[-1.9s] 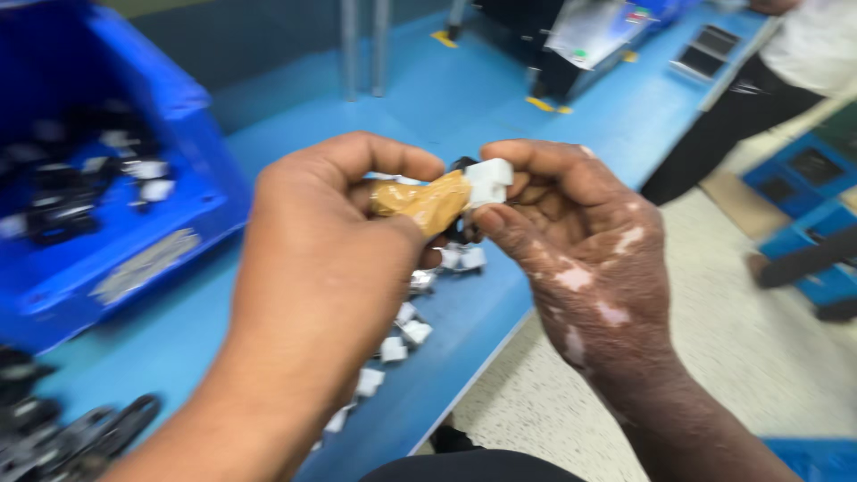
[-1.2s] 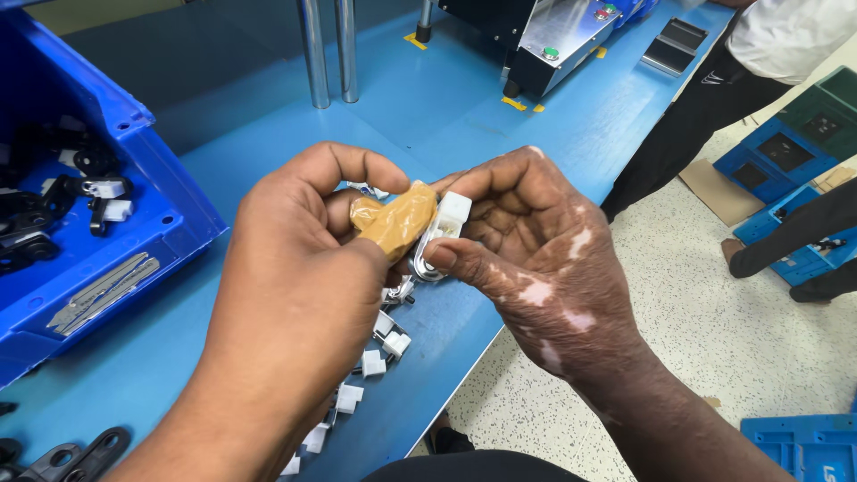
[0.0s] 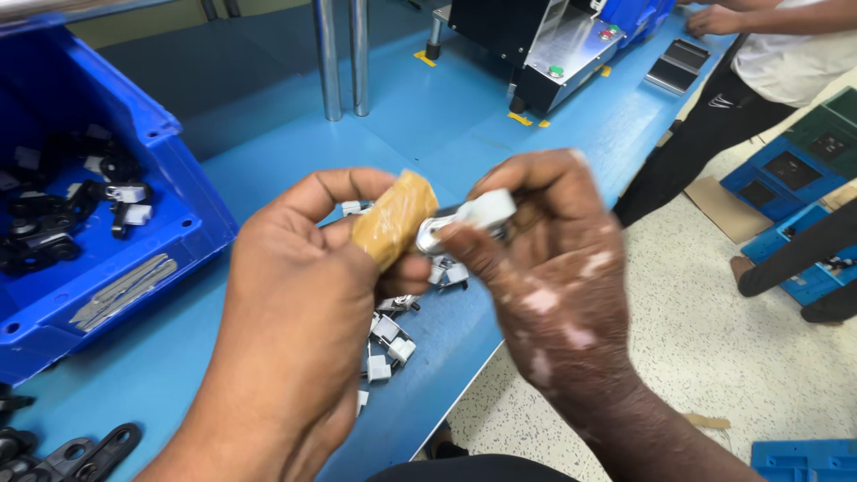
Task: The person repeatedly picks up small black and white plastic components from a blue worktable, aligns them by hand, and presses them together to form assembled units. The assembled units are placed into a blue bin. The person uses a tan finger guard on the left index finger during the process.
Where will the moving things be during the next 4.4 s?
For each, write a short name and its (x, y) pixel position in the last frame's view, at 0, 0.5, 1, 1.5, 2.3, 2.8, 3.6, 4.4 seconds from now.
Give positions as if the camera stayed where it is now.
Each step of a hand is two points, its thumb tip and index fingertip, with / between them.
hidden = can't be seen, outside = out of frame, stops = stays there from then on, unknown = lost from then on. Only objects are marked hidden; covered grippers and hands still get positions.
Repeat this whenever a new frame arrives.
white plastic block with metal tab: (485, 212) (491, 190) (431, 237) (357, 255) outside outside hidden hidden
black oval plastic link: (449, 221) (443, 197) hidden hidden outside hidden hidden hidden
white plastic block with metal tab: hidden hidden hidden hidden hidden hidden (145, 406) (14, 420)
left hand: (412, 204)/(403, 189) (408, 183)/(395, 161) (381, 216)/(356, 154) (325, 200)/(316, 159) outside outside outside outside
right hand: (454, 233)/(491, 194) (438, 207)/(450, 175) (404, 253)/(425, 211) (342, 282)/(374, 229) outside outside (154, 424)/(159, 400) (36, 434)/(2, 393)

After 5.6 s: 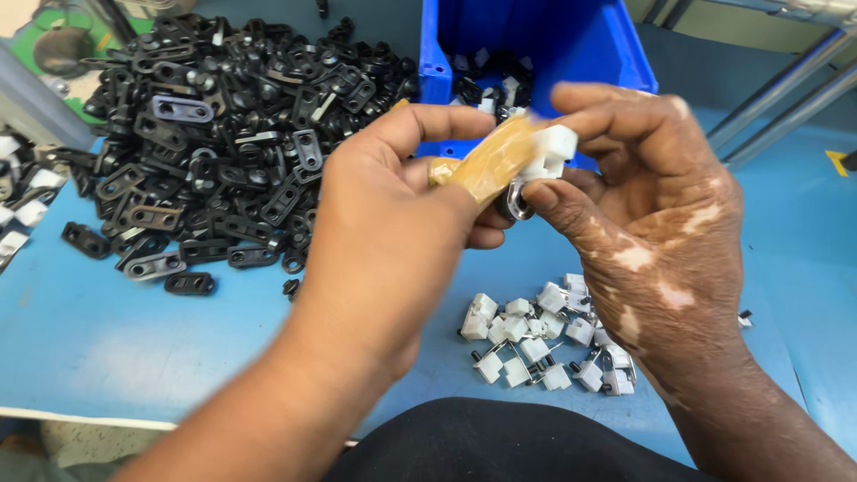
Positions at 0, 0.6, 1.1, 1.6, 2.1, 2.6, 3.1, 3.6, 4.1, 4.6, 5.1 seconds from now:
white plastic block with metal tab: (549, 151) (389, 166) (405, 156) (562, 178) (556, 205) (545, 242) (545, 197) hidden hidden hidden hidden
black oval plastic link: (516, 201) (357, 198) (414, 189) (474, 179) (539, 169) (564, 199) (521, 195) hidden hidden hidden hidden
black oval plastic link: (419, 281) (419, 281) (419, 281) (419, 281) (419, 281) (419, 281) (419, 281) (407, 255) (403, 269) (398, 284) (393, 300)
white plastic block with metal tab: hidden hidden hidden hidden hidden hidden hidden hidden hidden (428, 343) (399, 344)
left hand: (493, 177)/(501, 129) (317, 164)/(325, 155) (328, 188)/(309, 122) (474, 141)/(456, 108) (487, 155)/(494, 84) (488, 211)/(492, 117) (445, 240)/(443, 216) (374, 311)/(400, 271) (292, 340)/(299, 292) (325, 302)/(334, 274) (325, 310)/(346, 296)
right hand: (527, 184)/(568, 123) (351, 193)/(394, 130) (346, 186)/(366, 154) (496, 167)/(528, 147) (535, 241)/(580, 180) (516, 278)/(591, 204) (514, 208)/(532, 153) (455, 317)/(457, 278) (401, 431)/(363, 394) (453, 298)/(459, 256) (383, 289)/(384, 261)

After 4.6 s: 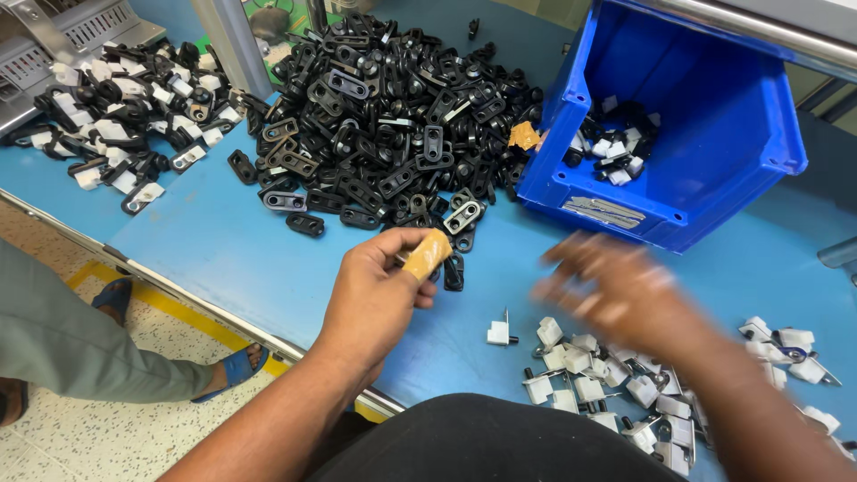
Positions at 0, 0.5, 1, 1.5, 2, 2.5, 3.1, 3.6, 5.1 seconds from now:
black oval plastic link: (476, 279) (467, 291) (443, 293) (442, 292) (438, 271) (437, 233) (414, 226) (421, 221) (455, 179)
white plastic block with metal tab: (499, 332) (470, 326) (445, 321) (439, 248) (458, 236) (455, 220) (417, 230) (423, 216) (441, 147)
left hand: (430, 260)/(442, 242) (429, 267)/(447, 262) (388, 297)/(411, 277) (400, 280)/(418, 270) (406, 268)/(429, 261) (397, 250)/(432, 245) (372, 247)/(397, 242) (372, 227)/(397, 228) (403, 169)/(415, 115)
right hand: (537, 298)/(551, 265) (478, 269)/(484, 247) (449, 336)/(449, 289) (445, 272)/(436, 234) (463, 244)/(462, 222) (464, 229)/(453, 201) (428, 240)/(410, 216) (436, 223)/(420, 198) (440, 172)/(447, 139)

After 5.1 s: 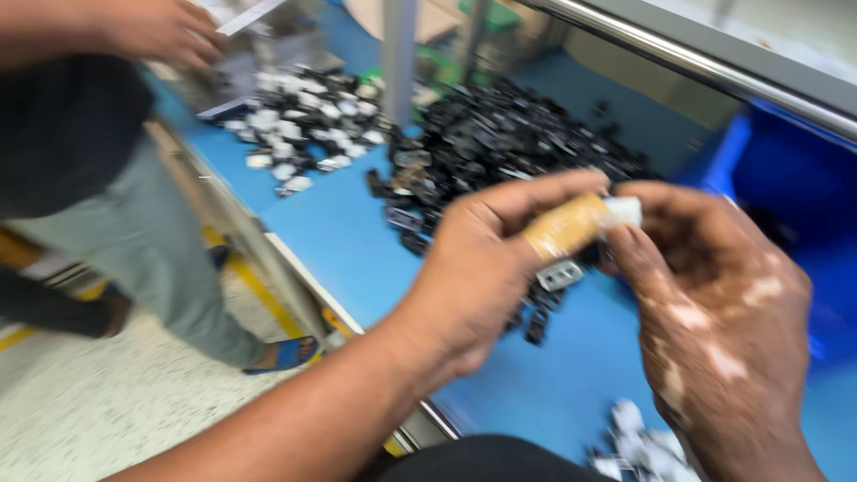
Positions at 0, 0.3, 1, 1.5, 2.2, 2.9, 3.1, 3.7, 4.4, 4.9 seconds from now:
black oval plastic link: (597, 241) (688, 266) outside outside outside outside outside outside hidden hidden
white plastic block with metal tab: (620, 213) (727, 243) outside outside outside outside outside outside hidden hidden
left hand: (590, 223)/(605, 181) (669, 259)/(698, 208) outside outside outside outside outside outside (605, 323)/(594, 314) (591, 377)/(613, 320)
right hand: (616, 234)/(625, 207) (712, 265)/(734, 233) outside outside outside outside outside outside outside (788, 396)/(753, 393)

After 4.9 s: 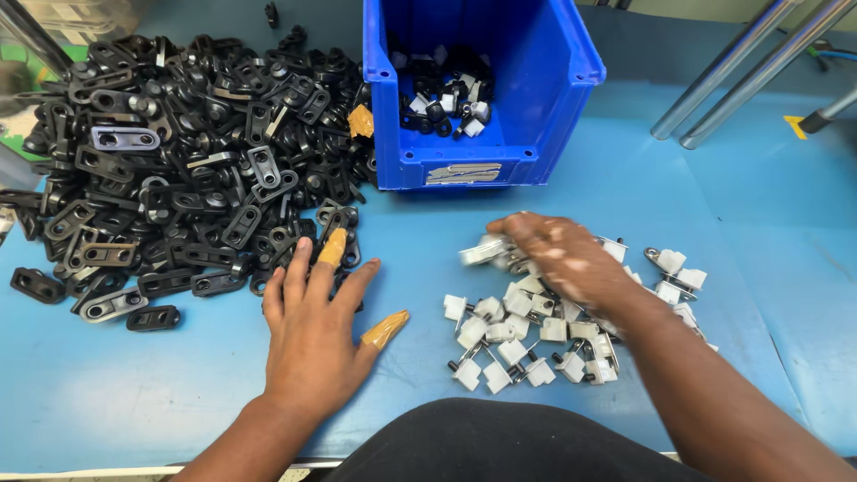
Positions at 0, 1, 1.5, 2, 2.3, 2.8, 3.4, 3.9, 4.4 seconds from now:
crumpled tan tape scrap: (360, 122) (360, 122) (332, 120) (337, 93) (341, 74) (346, 44) hidden hidden hidden
handful of black plastic links: hidden (279, 210) (256, 281) (217, 289) (235, 280) (259, 258) (269, 261) (323, 299) (354, 333)
left hand: (390, 329)/(373, 264) (311, 198)/(288, 130) (285, 267)/(251, 220) (270, 293)/(213, 229) (273, 311)/(257, 262) (304, 269)/(278, 212) (307, 297)/(283, 210) (348, 332)/(344, 271) (394, 316)/(397, 268)
right hand: (522, 226)/(511, 229) (526, 256)/(549, 232) (253, 150)/(278, 125) (307, 132)/(313, 107) (284, 52)/(284, 52) outside/(306, 6) (359, 109)/(359, 113) (401, 298)/(389, 255) (494, 286)/(500, 254)

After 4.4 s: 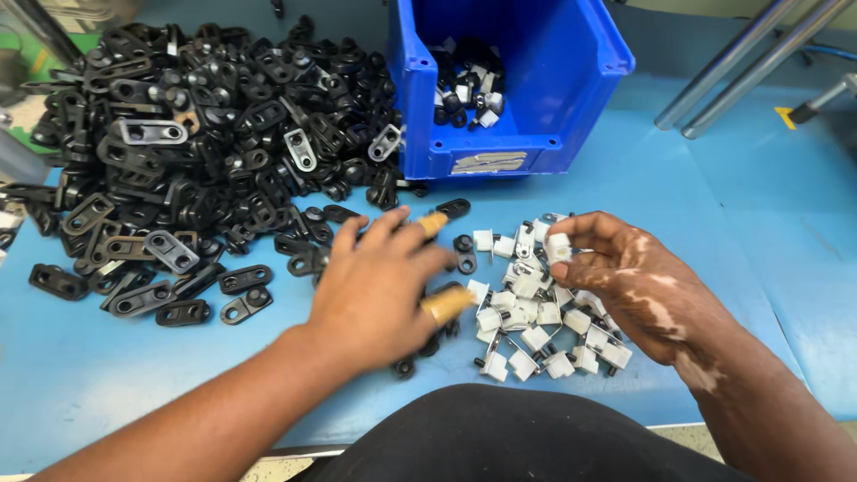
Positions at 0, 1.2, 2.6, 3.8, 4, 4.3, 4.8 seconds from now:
handful of black plastic links: (422, 315) (454, 311) stops
white plastic block with metal tab: (558, 248) (597, 243) (604, 223) (666, 181) (698, 185) (638, 190) (562, 212)
black oval plastic link: hidden (453, 218) (570, 214) (601, 204) (629, 188) (591, 185) (547, 182)
left hand: (453, 299)/(452, 252) (439, 237)/(465, 195) (540, 212)/(563, 226) (576, 173)/(581, 138) (590, 169)/(594, 126) (556, 174)/(554, 119) (528, 163)/(526, 135)
right hand: (549, 267)/(548, 237) (598, 252)/(591, 230) (604, 242)/(602, 204) (633, 197)/(656, 152) (640, 186)/(649, 174) (612, 200)/(623, 165) (546, 236)/(590, 201)

